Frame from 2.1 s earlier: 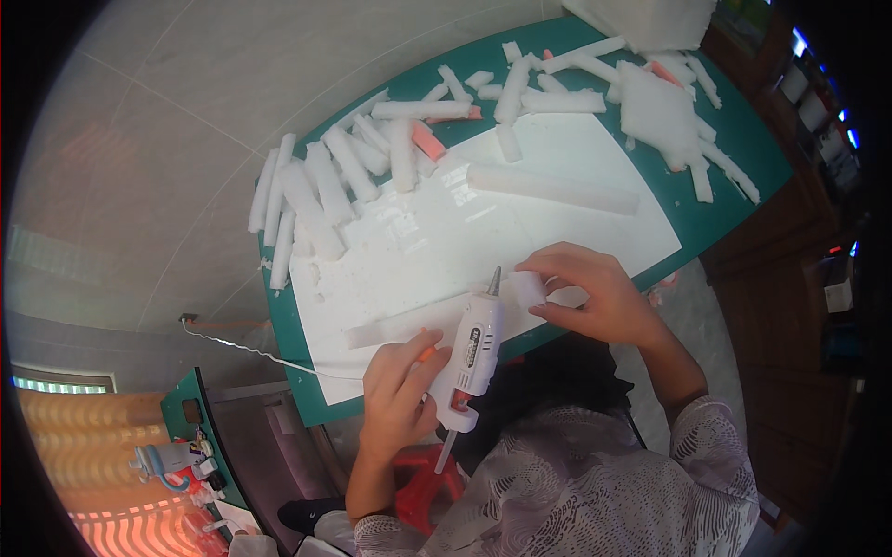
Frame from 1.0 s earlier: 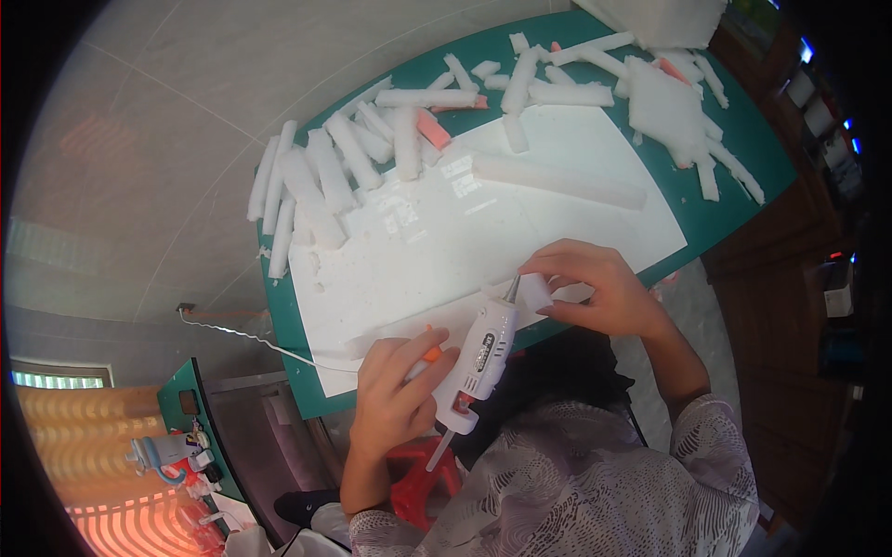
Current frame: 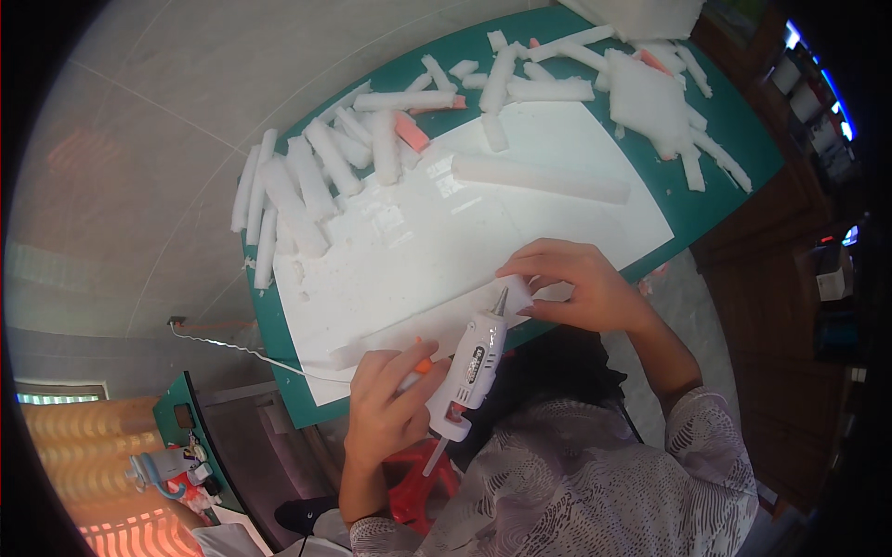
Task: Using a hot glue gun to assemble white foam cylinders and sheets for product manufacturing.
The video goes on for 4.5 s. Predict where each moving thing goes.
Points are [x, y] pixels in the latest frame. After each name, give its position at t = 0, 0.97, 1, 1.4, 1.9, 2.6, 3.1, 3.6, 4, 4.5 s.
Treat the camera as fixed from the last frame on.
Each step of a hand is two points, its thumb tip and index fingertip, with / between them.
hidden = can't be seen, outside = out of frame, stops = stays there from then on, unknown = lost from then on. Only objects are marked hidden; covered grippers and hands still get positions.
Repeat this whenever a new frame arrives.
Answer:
white hot glue gun: [475, 362] [481, 371] [481, 371] [484, 369] [471, 359] [470, 349] [474, 349] [478, 348] [473, 348] [459, 346]

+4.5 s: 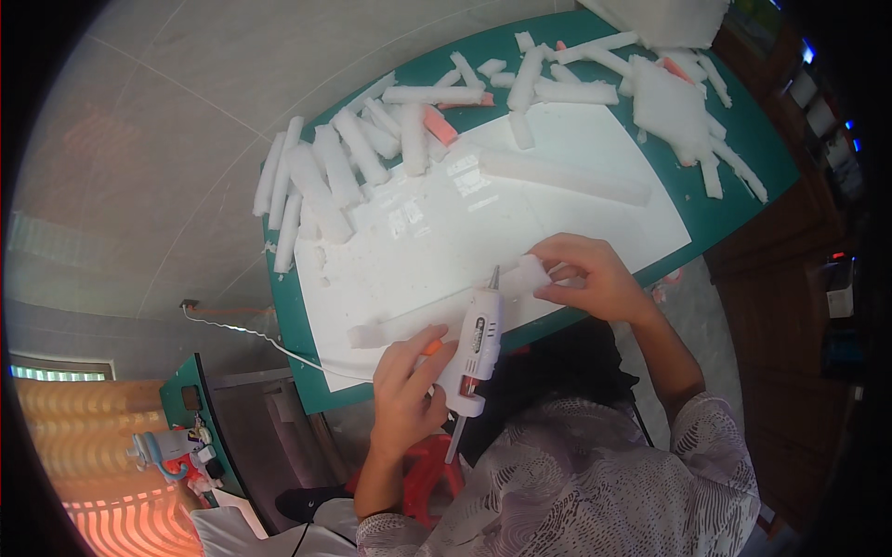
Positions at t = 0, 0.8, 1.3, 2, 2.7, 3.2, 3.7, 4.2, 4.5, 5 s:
white hot glue gun: [478, 337] [347, 371] [461, 375] [448, 362] [461, 371] [323, 390] [323, 309] [328, 304] stops
white foam strip with end blocks: [443, 309] [474, 284] [434, 308] [422, 316] [427, 313] [447, 292] [457, 282] stops
long white foam strip: [564, 175] [564, 175] [564, 175] [564, 175] [564, 175] [564, 175] [545, 172] [529, 157] [436, 237] [410, 280]
left hand: [431, 388]/[452, 347] [357, 404]/[340, 382] [445, 415]/[436, 381] [436, 404]/[431, 368] [443, 406]/[440, 374] [330, 409]/[326, 393] [327, 348]/[313, 326] [326, 356]/[314, 327] [373, 332]/[342, 301] [374, 325]/[341, 290]
right hand: [543, 296]/[528, 260] [559, 261]/[561, 232] [528, 307]/[513, 276] [529, 314]/[501, 284] [529, 309]/[508, 277] [539, 275]/[537, 239] [600, 201]/[592, 175] [572, 163]/[551, 144] [483, 251]/[439, 230] [454, 284]/[414, 273]

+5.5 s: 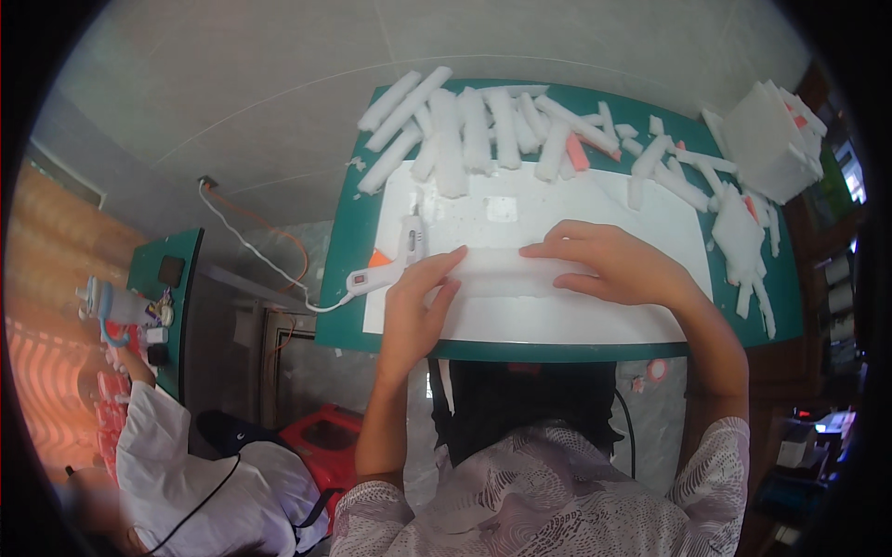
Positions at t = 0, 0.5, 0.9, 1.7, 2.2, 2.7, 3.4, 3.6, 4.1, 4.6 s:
white foam strip with end blocks: [513, 285] [513, 285] [522, 286] [524, 290] [520, 290] [500, 296] [494, 291] [503, 289] [525, 308] [552, 313]
long white foam strip: [510, 263] [559, 254] [549, 262] [550, 265] [544, 265] [533, 277] [524, 273] [532, 272] [552, 274] [555, 281]
left hand: [454, 286]/[461, 252] [442, 286]/[442, 251] [439, 288]/[436, 253] [440, 287]/[441, 257] [436, 292]/[438, 261] [417, 289]/[419, 275] [417, 269]/[436, 255] [423, 265]/[440, 250] [459, 270]/[470, 263] [484, 272]/[483, 261]
right hand: [564, 281]/[530, 252] [647, 287]/[644, 231] [622, 287]/[616, 254] [620, 288]/[617, 260] [616, 289]/[615, 263] [605, 292]/[605, 266] [593, 263]/[577, 244] [603, 260]/[586, 244] [613, 266]/[597, 260] [635, 269]/[615, 260]

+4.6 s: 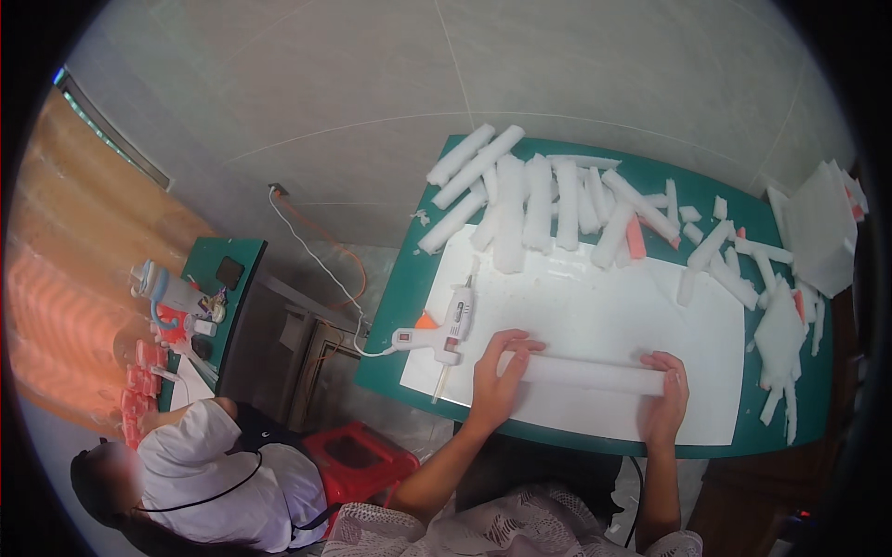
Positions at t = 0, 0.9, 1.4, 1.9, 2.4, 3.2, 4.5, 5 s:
white foam strip with end blocks: [585, 393] [586, 393] [587, 392] [585, 394] [579, 404] [576, 425] hidden hidden
long white foam strip: [588, 375] [592, 375] [592, 374] [590, 374] [585, 349] [591, 372] hidden hidden
left hand: [526, 351]/[529, 338] [519, 350]/[527, 338] [518, 351]/[528, 342] [476, 348]/[509, 324] [463, 338]/[500, 328] [503, 393]/[504, 351] [499, 376]/[498, 351] [503, 380]/[507, 354]
right hand: [672, 369]/[656, 354] [671, 371]/[656, 357] [674, 372]/[656, 356] [696, 374]/[679, 339] [705, 368]/[668, 344] [655, 413]/[673, 359] unknown

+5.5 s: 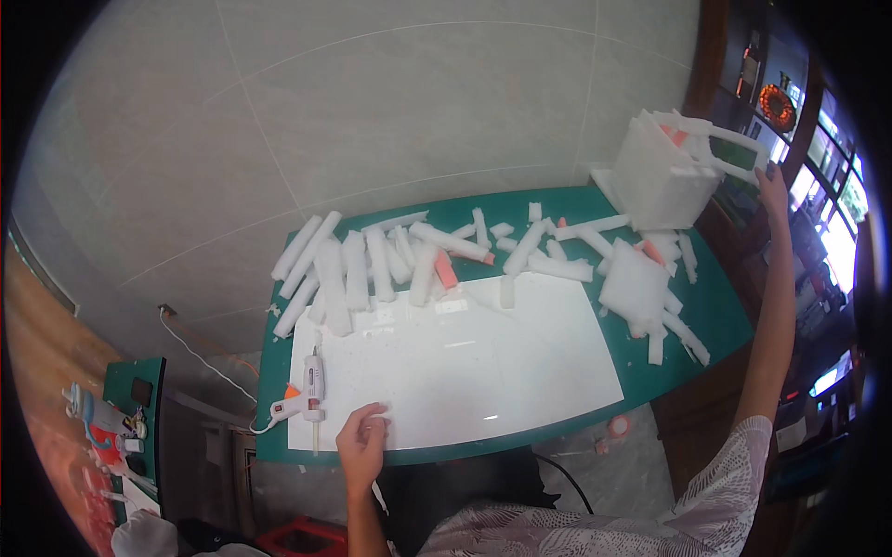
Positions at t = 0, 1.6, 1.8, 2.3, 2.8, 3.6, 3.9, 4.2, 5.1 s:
white foam strip with end blocks: [728, 168] [712, 147] [715, 147] [715, 148] [706, 157] stops
long white foam strip: [728, 135] [707, 113] [714, 116] [712, 117] [700, 127] stops
wide white foam strip: [333, 290] [333, 290] [333, 290] [333, 290] [333, 290] [333, 290] [325, 270] [339, 257] [423, 344]
white foam strip: [355, 272] [355, 272] [355, 272] [355, 272] [355, 272] [355, 272] [355, 272] [360, 255] [464, 344]
left hand: [377, 422]/[377, 408] [370, 428]/[372, 417] [372, 427]/[373, 417] [372, 426]/[374, 416] [372, 432]/[373, 423] [365, 409]/[363, 389] [361, 295]/[334, 270] [364, 291]/[343, 260] [418, 403]/[398, 365]
right hand: [755, 164]/[766, 160] [724, 135]/[731, 112] [728, 142]/[736, 116] [732, 148]/[751, 134] [708, 176]/[724, 155] [507, 347]/[500, 335] [479, 341]/[479, 339] [477, 346]/[476, 345] [498, 325]/[480, 301]

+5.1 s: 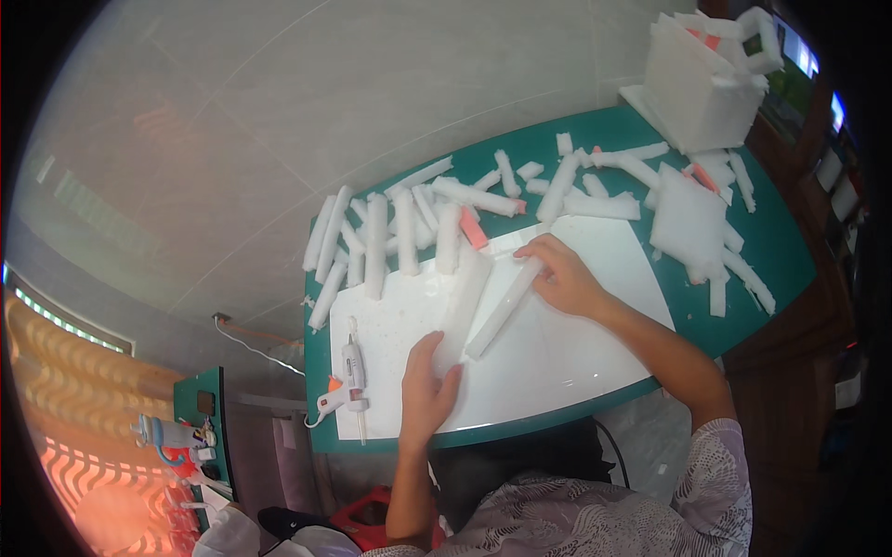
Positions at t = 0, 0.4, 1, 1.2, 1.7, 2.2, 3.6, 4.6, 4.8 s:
wide white foam strip: [461, 309] [469, 324] [477, 327] [479, 326] [477, 335] [473, 331] [485, 335] stops
white foam strip: [505, 306] [511, 307] [488, 334] [485, 337] [482, 339] [469, 343] [491, 342] stops
small white foam block: [541, 234] [541, 234] [541, 234] [541, 234] [541, 234] [541, 234] [539, 233] [539, 253] [538, 255]
left hand: [464, 373]/[438, 335] [455, 376]/[440, 351] [473, 397]/[455, 351] [483, 399]/[459, 351] [469, 394]/[449, 356] [447, 378]/[418, 354] [449, 389]/[433, 369] [440, 391]/[426, 367] [440, 391]/[425, 367]
right hand: [543, 278]/[520, 253] [554, 281]/[541, 270] [533, 301]/[513, 267] [533, 302]/[515, 266] [529, 316]/[508, 274] [532, 315]/[522, 288] [561, 242]/[557, 233] [551, 257]/[545, 245] [550, 262]/[544, 249]

